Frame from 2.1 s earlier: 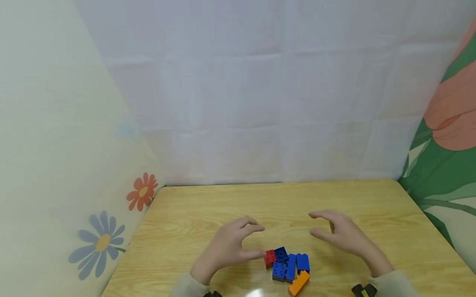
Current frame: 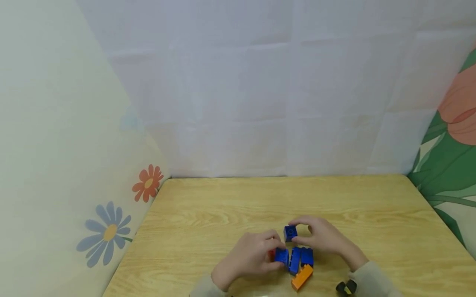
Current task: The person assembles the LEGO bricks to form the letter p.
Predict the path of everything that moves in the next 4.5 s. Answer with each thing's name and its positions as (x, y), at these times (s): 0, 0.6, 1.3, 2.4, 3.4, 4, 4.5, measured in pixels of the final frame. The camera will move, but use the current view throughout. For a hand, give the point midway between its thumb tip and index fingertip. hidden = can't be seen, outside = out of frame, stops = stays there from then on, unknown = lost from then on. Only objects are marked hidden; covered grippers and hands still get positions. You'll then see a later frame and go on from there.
small blue square brick: (281, 257) (278, 225) (281, 212) stops
small blue square brick: (290, 233) (309, 230) (321, 233) (321, 233) (324, 231) (323, 233) (322, 228)
left hand: (269, 255) (265, 224) (268, 210) (264, 213) stops
right hand: (273, 230) (291, 227) (304, 229) (305, 234) (307, 231) (308, 233) (306, 227)

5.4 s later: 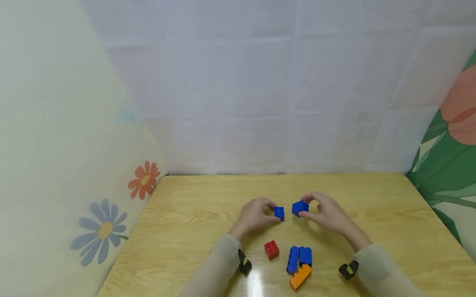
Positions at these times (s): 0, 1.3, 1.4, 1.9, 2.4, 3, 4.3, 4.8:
small blue square brick: (300, 209) (279, 206) stops
right hand: (283, 206) (260, 202) (259, 202) (260, 203) (265, 199) (277, 229) (277, 249) (279, 248)

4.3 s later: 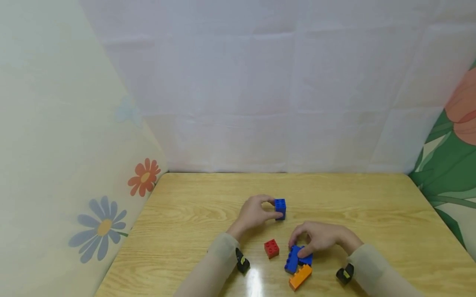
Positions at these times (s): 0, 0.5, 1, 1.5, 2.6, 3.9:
long blue brick: (292, 259) (292, 256) (291, 241) (288, 222) (286, 199) (287, 201)
right hand: (277, 248) (279, 247) (277, 234) (276, 217) (274, 197) (276, 200)

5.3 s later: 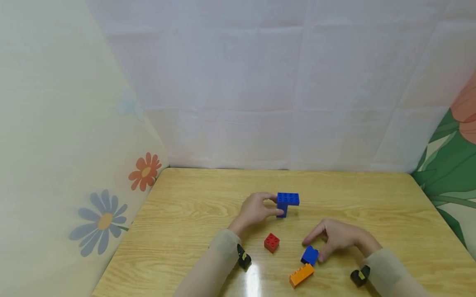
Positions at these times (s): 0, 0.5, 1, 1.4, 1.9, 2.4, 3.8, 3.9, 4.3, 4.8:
small blue square brick: (310, 256) (310, 253) (309, 229) (307, 211) (299, 194) (289, 189) (283, 192) stops
right hand: (294, 249) (294, 249) (294, 226) (292, 208) (282, 190) (271, 185) (266, 188) (266, 188) (267, 188) (272, 193)

